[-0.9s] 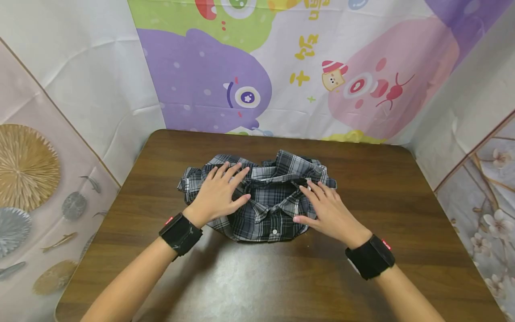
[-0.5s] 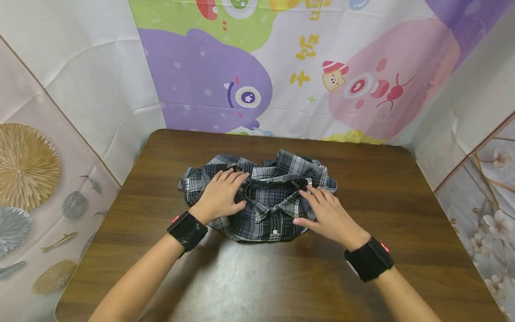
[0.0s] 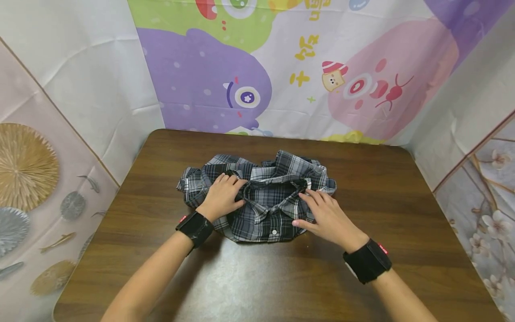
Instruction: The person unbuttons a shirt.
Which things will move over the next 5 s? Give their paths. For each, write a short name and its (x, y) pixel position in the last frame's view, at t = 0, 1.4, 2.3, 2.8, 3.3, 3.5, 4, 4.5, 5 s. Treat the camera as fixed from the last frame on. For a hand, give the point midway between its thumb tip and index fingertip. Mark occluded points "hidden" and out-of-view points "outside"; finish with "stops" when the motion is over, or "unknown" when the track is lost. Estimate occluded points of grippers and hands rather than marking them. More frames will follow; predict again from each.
black and grey plaid shirt: (264, 199) (264, 197) (264, 193) (263, 194) (264, 193) (265, 190) (266, 185) (266, 178) (265, 175)
left hand: (244, 190) (242, 177) (246, 171) (245, 172) (235, 164) (234, 163) (228, 155) (227, 136) (223, 125)
right hand: (293, 206) (298, 203) (303, 169) (292, 172) (298, 169) (301, 165) (318, 167) (325, 155) (318, 141)

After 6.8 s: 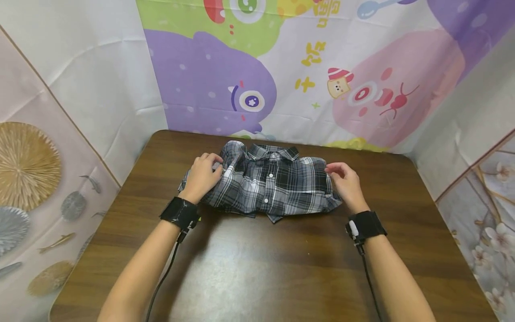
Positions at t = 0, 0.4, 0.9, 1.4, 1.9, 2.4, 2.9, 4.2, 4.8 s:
left hand: (221, 163) (207, 174) (202, 186) (201, 194) (186, 183) (191, 188) (187, 188) (191, 191) (192, 205)
right hand: (323, 170) (327, 184) (320, 197) (318, 201) (328, 193) (328, 197) (347, 188) (356, 190) (342, 209)

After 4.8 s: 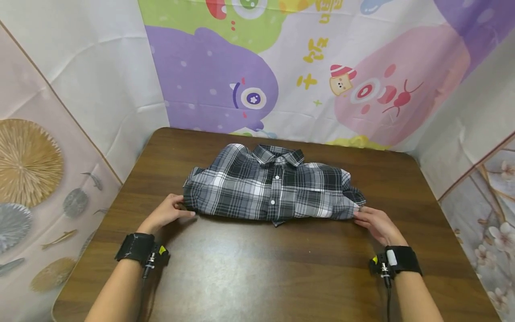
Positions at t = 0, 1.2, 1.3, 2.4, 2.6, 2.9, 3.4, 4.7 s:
black and grey plaid shirt: (272, 186) (274, 189) (273, 191) (275, 184) (274, 184) (274, 185) (271, 191) (269, 225)
left hand: (194, 203) (190, 172) (191, 177) (202, 194) (199, 193) (194, 194) (189, 168) (184, 231)
right hand: (344, 208) (352, 174) (351, 177) (333, 202) (332, 205) (340, 203) (353, 175) (345, 244)

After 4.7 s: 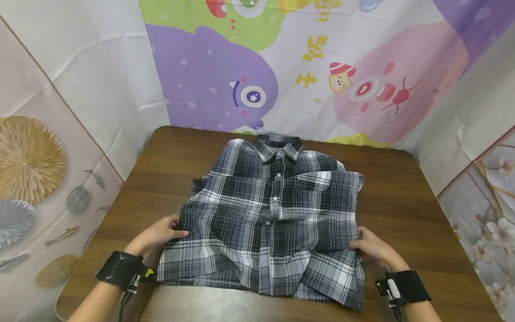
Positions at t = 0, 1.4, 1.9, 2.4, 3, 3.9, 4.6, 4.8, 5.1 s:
left hand: (188, 226) (246, 181) (246, 179) (242, 173) (244, 173) (243, 187) unknown
right hand: (343, 236) (306, 179) (298, 189) (321, 189) (335, 227) (332, 189) unknown

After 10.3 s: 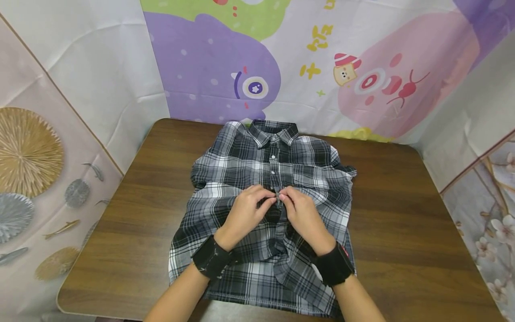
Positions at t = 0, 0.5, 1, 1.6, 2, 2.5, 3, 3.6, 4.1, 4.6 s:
left hand: (272, 197) (272, 197) (272, 199) (272, 199) (276, 196) (271, 196) (264, 206) (255, 218) (256, 224) (256, 226)
right hand: (276, 194) (276, 194) (276, 195) (276, 195) (276, 195) (280, 197) (292, 204) (298, 221) (297, 224) (282, 205)

